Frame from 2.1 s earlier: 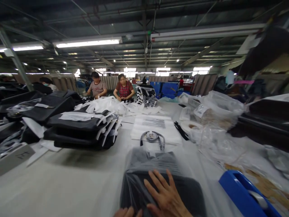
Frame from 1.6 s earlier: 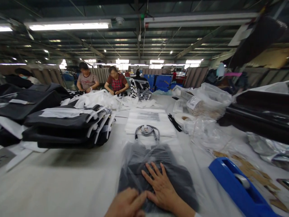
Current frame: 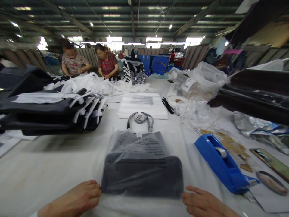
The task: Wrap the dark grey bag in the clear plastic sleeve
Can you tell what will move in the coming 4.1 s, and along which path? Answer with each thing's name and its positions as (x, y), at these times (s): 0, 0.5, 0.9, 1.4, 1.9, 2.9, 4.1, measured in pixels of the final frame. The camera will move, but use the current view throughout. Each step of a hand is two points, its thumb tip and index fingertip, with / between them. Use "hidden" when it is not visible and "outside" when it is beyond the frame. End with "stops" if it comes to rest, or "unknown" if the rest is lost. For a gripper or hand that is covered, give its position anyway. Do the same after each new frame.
dark grey handbag: (142, 168) (138, 162) (138, 165) stops
clear plastic sleeve: (142, 174) (139, 166) (141, 167) (142, 173) (144, 166) (139, 166) (138, 164)
left hand: (98, 201)/(95, 207) (104, 209)/(111, 200) (120, 188)/(132, 181) (114, 208)/(126, 201) outside/(118, 188) (90, 166)/(91, 174) (98, 162)/(97, 165)
right hand: outside/(181, 205) (148, 184)/(140, 164) (152, 189)/(143, 174) (201, 182)/(186, 180) (185, 181)/(180, 182) (180, 170)/(180, 177) (178, 176)/(175, 175)

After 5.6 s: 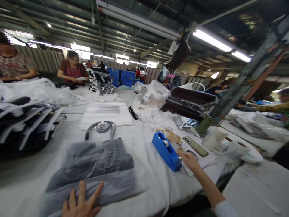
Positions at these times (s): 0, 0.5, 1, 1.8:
strip of clear tape: (176, 151) (183, 156) (178, 172) (113, 167)
right hand: (180, 150)/(178, 155) (185, 156)/(185, 160) (177, 172)/(179, 177) (116, 170)/(117, 170)

